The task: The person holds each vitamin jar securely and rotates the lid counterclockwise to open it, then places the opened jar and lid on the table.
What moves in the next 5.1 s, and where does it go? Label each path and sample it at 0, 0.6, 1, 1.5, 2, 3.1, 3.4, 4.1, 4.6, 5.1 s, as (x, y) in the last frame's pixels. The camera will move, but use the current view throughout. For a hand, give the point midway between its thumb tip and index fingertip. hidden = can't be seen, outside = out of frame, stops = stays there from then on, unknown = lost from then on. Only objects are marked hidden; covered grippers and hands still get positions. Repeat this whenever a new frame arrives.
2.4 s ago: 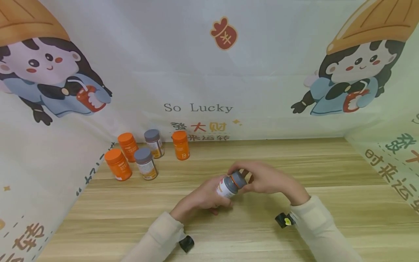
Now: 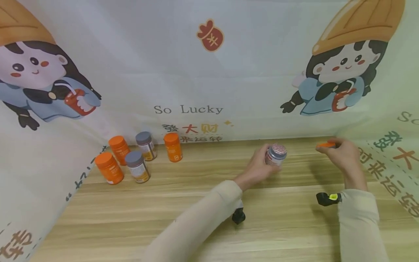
gray vitamin jar with white label: (275, 156) (285, 155) (286, 157) (280, 156) stops
gray lid with orange rim: (327, 146) (323, 148) (319, 153) (304, 160) (301, 165) stops
orange vitamin jar: (174, 151) (174, 151) (174, 151) (174, 151) (174, 151) (174, 151) (174, 151) (175, 151) (174, 150) (182, 155)
orange lid: (171, 138) (171, 138) (171, 138) (171, 138) (171, 138) (171, 138) (171, 138) (171, 138) (172, 138) (181, 141)
left hand: (269, 155) (276, 154) (272, 157) (251, 166) (216, 167) (155, 143) (162, 145) (170, 143) (174, 143) (182, 147)
right hand: (310, 142) (308, 146) (303, 148) (291, 157) (288, 160) (291, 150) (282, 141) (246, 158) (243, 162) (243, 163)

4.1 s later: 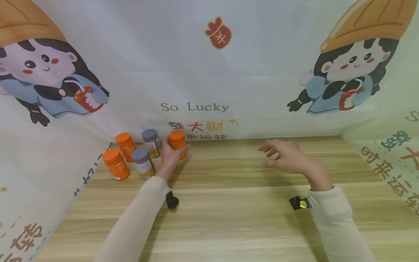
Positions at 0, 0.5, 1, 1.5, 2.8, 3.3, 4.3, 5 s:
orange vitamin jar: (180, 148) (179, 148) (187, 152) (206, 172) (230, 188) (228, 187) (223, 194) (225, 190)
orange lid: (177, 135) (177, 135) (186, 139) (209, 157) (237, 173) (236, 173) stops
left hand: (176, 140) (179, 140) (187, 144) (208, 161) (232, 183) (231, 179) (227, 193) (227, 187)
right hand: (252, 156) (249, 160) (249, 161) (243, 164) (227, 172) (229, 172) (225, 173) (228, 176)

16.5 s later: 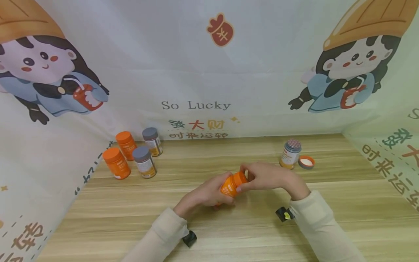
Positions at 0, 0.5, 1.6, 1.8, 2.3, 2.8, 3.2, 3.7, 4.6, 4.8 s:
orange vitamin jar: (228, 188) (228, 189) (229, 189) (229, 189) (229, 188) (231, 186) (236, 181) (250, 175) (249, 156) (249, 157)
orange lid: (240, 179) (240, 179) (241, 182) (241, 181) (241, 179) (258, 160) (288, 143) (310, 143) (279, 143) (274, 145)
left hand: (228, 190) (228, 190) (230, 188) (229, 190) (229, 190) (232, 184) (237, 177) (249, 167) (246, 151) (246, 151)
right hand: (233, 180) (232, 180) (235, 177) (234, 179) (234, 178) (248, 160) (270, 145) (290, 142) (263, 142) (260, 142)

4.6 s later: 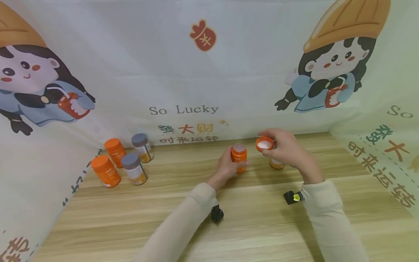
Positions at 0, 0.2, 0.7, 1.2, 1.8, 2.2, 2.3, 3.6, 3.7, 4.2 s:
orange lid: (264, 144) (261, 146) (255, 157) (254, 163) (255, 165) (255, 165) (255, 165) (255, 165) (255, 165) hidden
gray-lidded vitamin jar with white label: (134, 169) (134, 169) (134, 169) (134, 169) hidden hidden hidden (134, 169) (134, 169) (145, 167)
left hand: (237, 153) (236, 152) (218, 157) (187, 159) (151, 144) (145, 146) (143, 146) (139, 163) (140, 163) (151, 161)
right hand: (252, 143) (249, 144) (244, 153) (245, 158) (244, 155) (243, 151) (243, 151) (235, 157) (235, 157) (233, 160)

